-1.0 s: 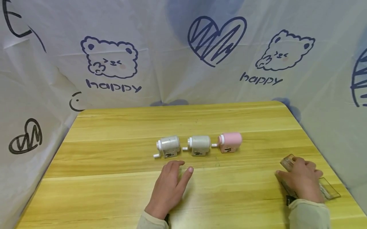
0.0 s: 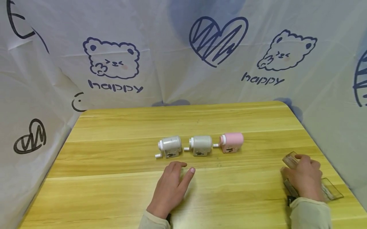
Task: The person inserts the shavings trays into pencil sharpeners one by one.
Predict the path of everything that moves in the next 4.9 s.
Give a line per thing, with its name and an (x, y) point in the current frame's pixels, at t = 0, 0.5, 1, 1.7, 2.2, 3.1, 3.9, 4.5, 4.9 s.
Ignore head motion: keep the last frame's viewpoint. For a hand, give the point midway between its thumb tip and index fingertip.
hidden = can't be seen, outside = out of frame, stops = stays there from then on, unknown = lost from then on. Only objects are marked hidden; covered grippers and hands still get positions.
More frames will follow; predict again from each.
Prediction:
grey crank pencil sharpener: (171, 146) (171, 146) (171, 146) (171, 146) (171, 146) (170, 148) (188, 162) stops
transparent brownish shavings tray: (292, 161) (289, 159) (283, 161) (269, 159) (244, 164) (225, 169) (225, 168) (222, 168) (219, 168)
left hand: (188, 165) (188, 165) (187, 164) (173, 156) (167, 150) (165, 147) (182, 159) stops
right hand: (284, 158) (282, 159) (278, 156) (265, 156) (240, 160) (222, 165) (222, 164) (219, 164) (216, 164)

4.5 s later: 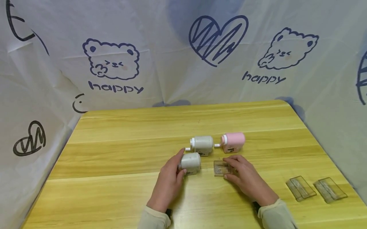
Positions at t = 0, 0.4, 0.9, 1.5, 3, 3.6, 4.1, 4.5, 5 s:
transparent brownish shavings tray: (224, 168) (220, 168) (216, 168) (211, 167) (207, 167) stops
right hand: (221, 164) (218, 164) (213, 164) (209, 162) (204, 162) stops

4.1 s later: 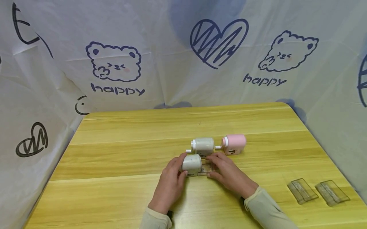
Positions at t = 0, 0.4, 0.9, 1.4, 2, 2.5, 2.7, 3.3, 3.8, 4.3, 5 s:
right hand: (204, 163) (203, 163) (202, 163) (202, 163) (201, 163) (201, 162) (200, 162) (199, 162) (197, 162) stops

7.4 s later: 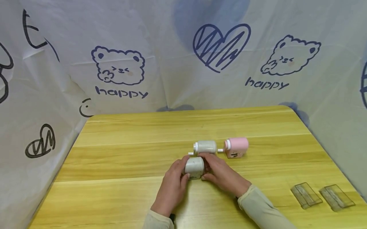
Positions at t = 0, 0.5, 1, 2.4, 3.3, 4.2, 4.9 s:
grey crank pencil sharpener: (193, 167) (193, 167) (193, 167) (194, 167) (193, 167) (178, 160) (174, 158)
left hand: (189, 162) (189, 162) (189, 162) (189, 162) (189, 162) (173, 155) (168, 152)
right hand: (197, 163) (197, 163) (196, 163) (195, 163) (194, 163) (202, 164) (224, 167)

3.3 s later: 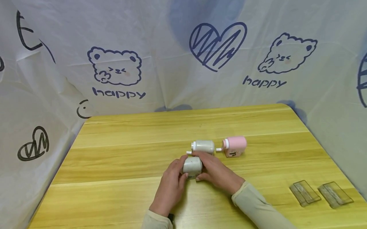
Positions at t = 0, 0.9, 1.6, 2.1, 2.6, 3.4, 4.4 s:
grey crank pencil sharpener: (192, 167) (176, 159) (172, 158) stops
transparent grey shavings tray: (305, 193) (305, 193) (305, 193) (305, 193) (305, 193) hidden (237, 175)
left hand: (187, 161) (171, 155) (166, 152) (169, 151) (191, 158) (195, 147) (202, 145)
right hand: (192, 163) (201, 164) (222, 166) (273, 170) (286, 179) unknown

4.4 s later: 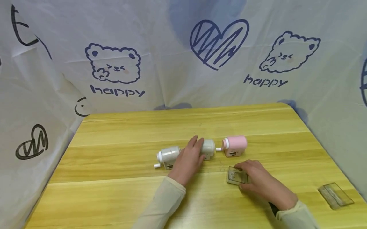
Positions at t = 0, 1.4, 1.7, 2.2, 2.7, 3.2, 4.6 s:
grey crank pencil sharpener: (206, 149) (207, 166) stops
transparent grey shavings tray: (237, 176) (232, 175) (231, 174) (227, 172) (223, 171) (222, 172) (219, 172)
left hand: (201, 145) (200, 162) (198, 163) (197, 164) stops
right hand: (233, 173) (229, 172) (228, 170) (223, 168) (220, 168) (219, 168) (214, 167)

